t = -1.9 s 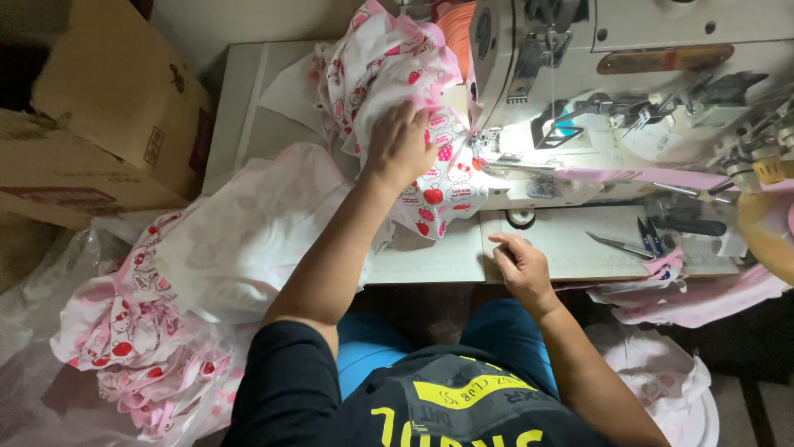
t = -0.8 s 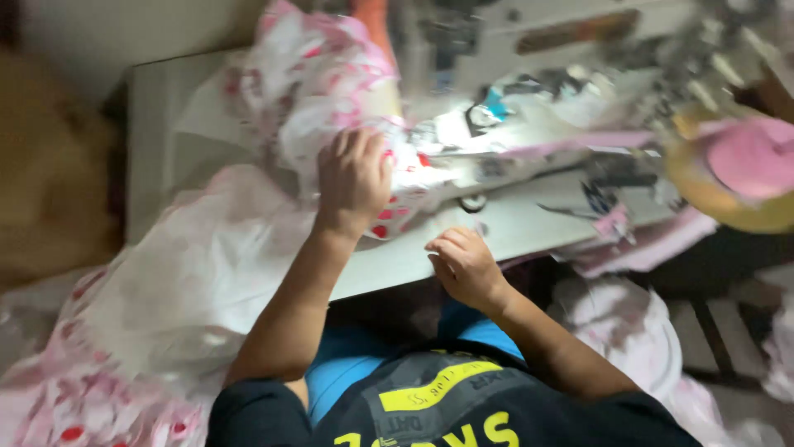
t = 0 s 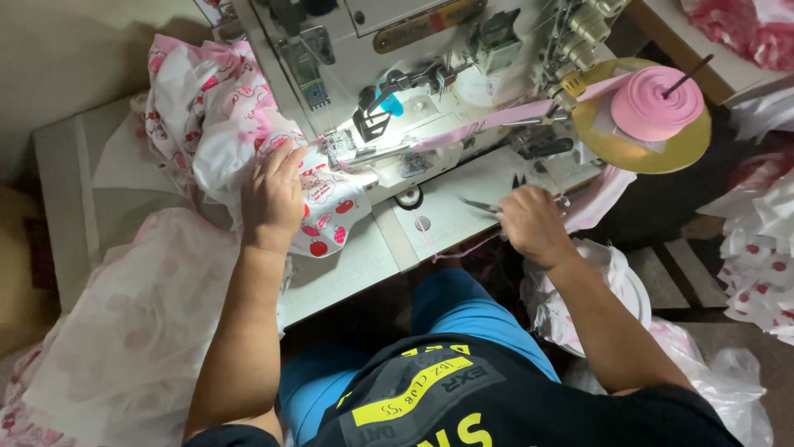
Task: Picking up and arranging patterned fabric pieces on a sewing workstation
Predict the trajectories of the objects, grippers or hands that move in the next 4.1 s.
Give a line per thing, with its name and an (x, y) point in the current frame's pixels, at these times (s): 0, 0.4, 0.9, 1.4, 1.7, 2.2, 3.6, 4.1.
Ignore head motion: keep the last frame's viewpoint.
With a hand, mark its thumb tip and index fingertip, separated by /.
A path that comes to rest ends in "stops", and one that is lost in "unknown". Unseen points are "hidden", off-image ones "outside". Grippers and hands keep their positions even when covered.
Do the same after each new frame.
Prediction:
black thread snips: (524, 147) (524, 147) (524, 147) (524, 147) (524, 147) (524, 147) (438, 197) (442, 187)
strawberry-print fabric piece with pink trim: (323, 205) (326, 202) (327, 202) (327, 193) (324, 196) (306, 203) (302, 211) (296, 207)
thin pink binding strip: (453, 255) (453, 255) (453, 255) (453, 255) (480, 255) (496, 299) (442, 263) (442, 263)
right hand: (498, 212)/(502, 205) (590, 187)/(584, 187) (577, 160)/(578, 158) (406, 290)/(411, 291) (378, 287)/(383, 289) (464, 318)/(466, 322) (454, 193)/(445, 197) (453, 200)/(458, 200)

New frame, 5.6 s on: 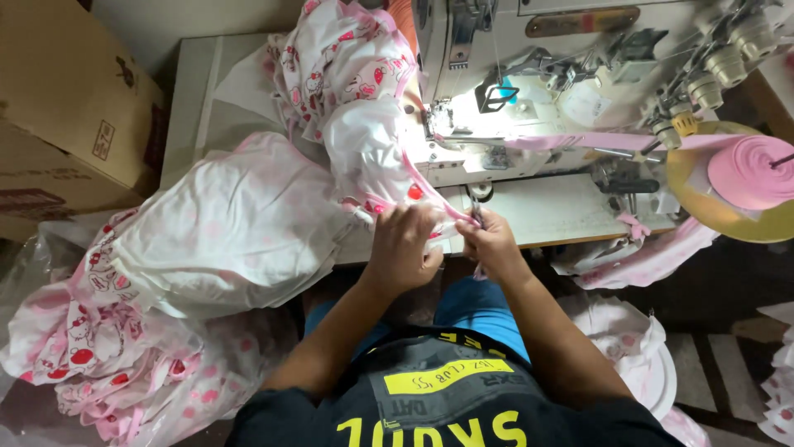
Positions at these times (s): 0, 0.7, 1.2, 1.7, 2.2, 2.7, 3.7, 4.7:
black thread snips: (478, 216) (463, 233) (457, 229) (455, 227) (457, 226) (457, 222) (455, 228) (453, 229)
strawberry-print fabric piece with pink trim: (391, 180) (385, 210) (384, 209) (383, 210) (380, 209) stops
left hand: (434, 243)/(441, 218) (440, 224)/(447, 222) (447, 226)/(446, 224) (443, 224)/(442, 221) (440, 224)/(440, 223) (434, 219)/(432, 219) (438, 227)/(437, 223) (435, 233)/(436, 229)
right hand: (455, 222)/(460, 223) (462, 241)/(462, 225) (456, 232)/(455, 225) (455, 226)/(452, 219) stops

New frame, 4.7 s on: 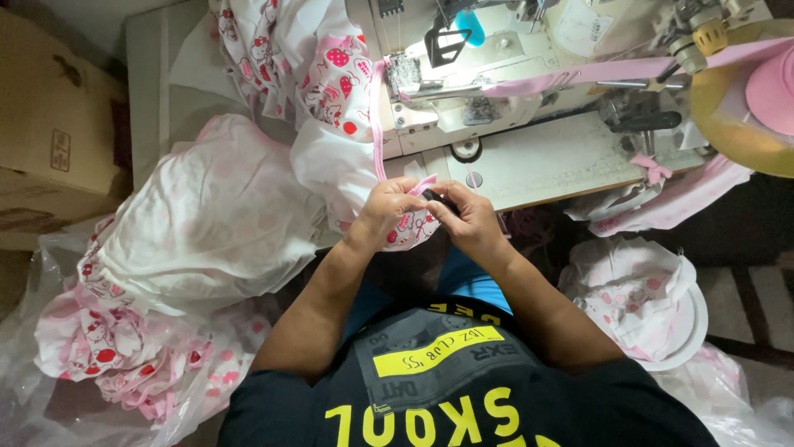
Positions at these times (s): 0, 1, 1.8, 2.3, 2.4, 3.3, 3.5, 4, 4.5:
black thread snips: (438, 199) (451, 187) (457, 245) (459, 249) (461, 248) (462, 247) (467, 242) (469, 244) (481, 218)
left hand: (423, 203)/(423, 198) (423, 215)/(421, 212) (435, 229)/(435, 228) (417, 211)/(418, 224) (419, 211)/(419, 222) (404, 197)/(411, 209) (428, 224)/(423, 219) (431, 213)/(430, 219) (434, 222)/(431, 206)
right hand: (429, 199)/(426, 190) (442, 190)/(445, 181) (447, 235)/(439, 232) (443, 237)/(439, 234) (444, 236)/(442, 233) (447, 235)/(444, 232) (448, 232)/(447, 229) (450, 233)/(448, 229) (455, 215)/(457, 217)

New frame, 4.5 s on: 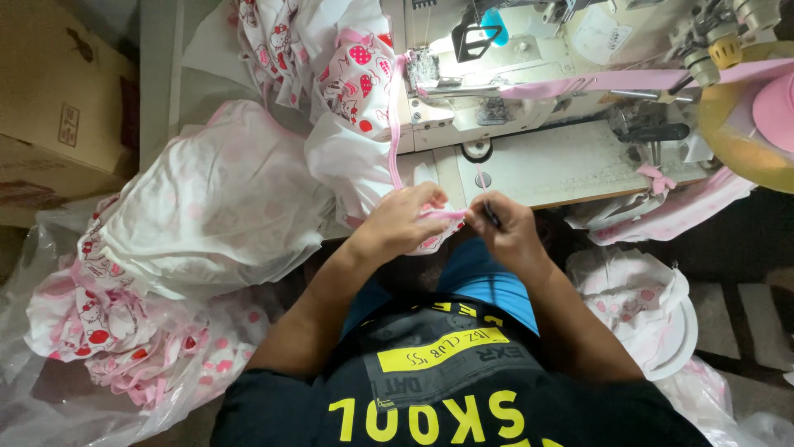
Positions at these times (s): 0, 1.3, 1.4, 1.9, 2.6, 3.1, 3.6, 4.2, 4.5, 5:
black thread snips: (491, 216) (449, 199) (448, 197) (452, 198) (491, 201) (486, 225) (486, 223) (481, 226) stops
left hand: (445, 217)/(442, 202) (432, 196)/(433, 199) (435, 199)/(436, 200) (438, 205)/(432, 208) (434, 216)/(427, 217) (444, 227)/(443, 218) (451, 208)/(450, 215) (461, 212)/(451, 220) (447, 200)/(446, 212) (432, 191)/(429, 197)
right hand: (466, 212)/(468, 214) (443, 202)/(443, 197) (444, 202)/(444, 198) (448, 198)/(447, 199) (463, 214)/(470, 183) (468, 211)/(467, 211) (464, 213)/(464, 217) (462, 214)/(463, 220) stops

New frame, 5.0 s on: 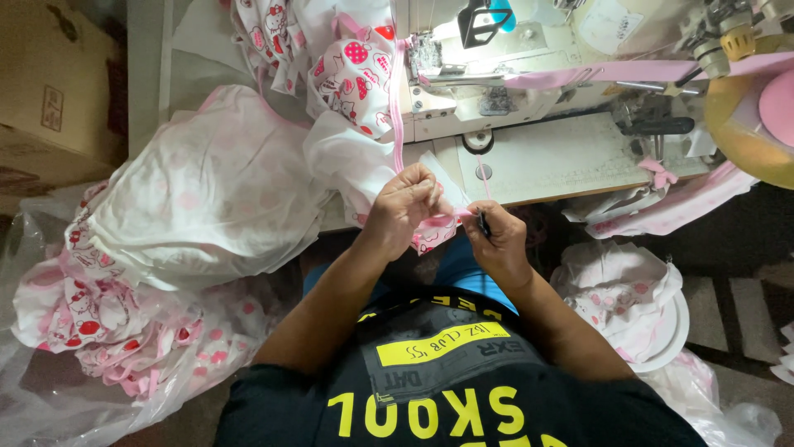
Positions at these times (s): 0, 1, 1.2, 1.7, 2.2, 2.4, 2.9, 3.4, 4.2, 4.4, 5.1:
black thread snips: (483, 223) (520, 238) (526, 236) (525, 239) (526, 236) (526, 234) (550, 192) (507, 194) (454, 196) (449, 203) (441, 202)
strawberry-print fabric piece with pink trim: (372, 171) (393, 184) (395, 180) (396, 180) (399, 185) (401, 188) (406, 196) (409, 192) (409, 184) (411, 183) (395, 189)
left hand: (431, 183)/(428, 189) (439, 240)/(430, 227) (420, 229)/(410, 232) (434, 226)/(424, 227) (332, 271)/(332, 268) (145, 343)/(142, 333) (154, 315)/(145, 312) (384, 196)/(387, 171) (412, 209)/(403, 196) (409, 195)/(404, 198) (137, 280)/(137, 303)
right hand: (461, 212)/(463, 215) (500, 223)/(500, 230) (506, 222)/(507, 228) (506, 224)/(507, 230) (511, 224)/(510, 231) (512, 224)/(511, 228) (541, 190)/(528, 185) (420, 150)/(418, 150) (436, 204)/(447, 191) (436, 209)/(448, 201) (435, 210)/(447, 204)

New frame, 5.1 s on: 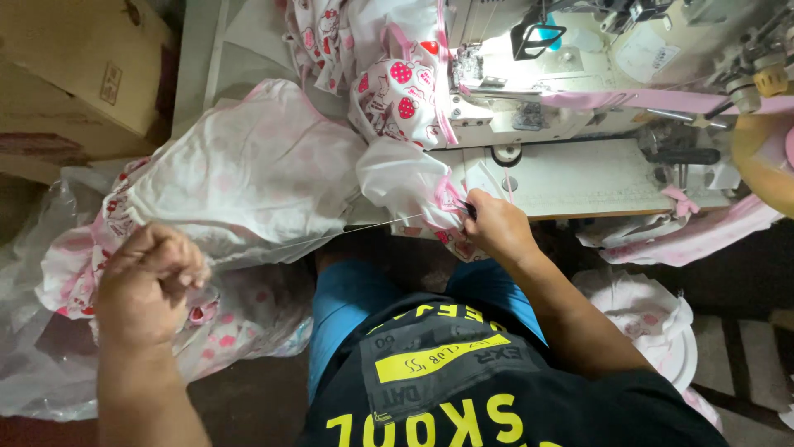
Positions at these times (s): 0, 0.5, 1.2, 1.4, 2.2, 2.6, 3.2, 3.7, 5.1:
black thread snips: (470, 210) (460, 201) (473, 209) (481, 212) (493, 213) (494, 207) (524, 142) (478, 190) (476, 188)
strawberry-print fabric piece with pink trim: (424, 194) (426, 190) (432, 186) (442, 206) (443, 217) (441, 223) (478, 193) (483, 187) (487, 187)
left hand: (190, 246)/(186, 268) (417, 231)/(411, 206) (457, 199)/(454, 207) (429, 200)/(427, 191) (458, 174)/(460, 178) (452, 196)/(461, 188) (450, 171)/(452, 177) (455, 174)/(462, 178) (463, 177)/(463, 181)
right hand: (463, 217)/(476, 212) (449, 209)/(454, 207) (462, 212)/(459, 215) (465, 214)/(464, 217) (475, 214)/(475, 212) (473, 211)/(474, 209) (507, 148)/(521, 127) (470, 193)/(468, 186) (467, 189)/(465, 184)

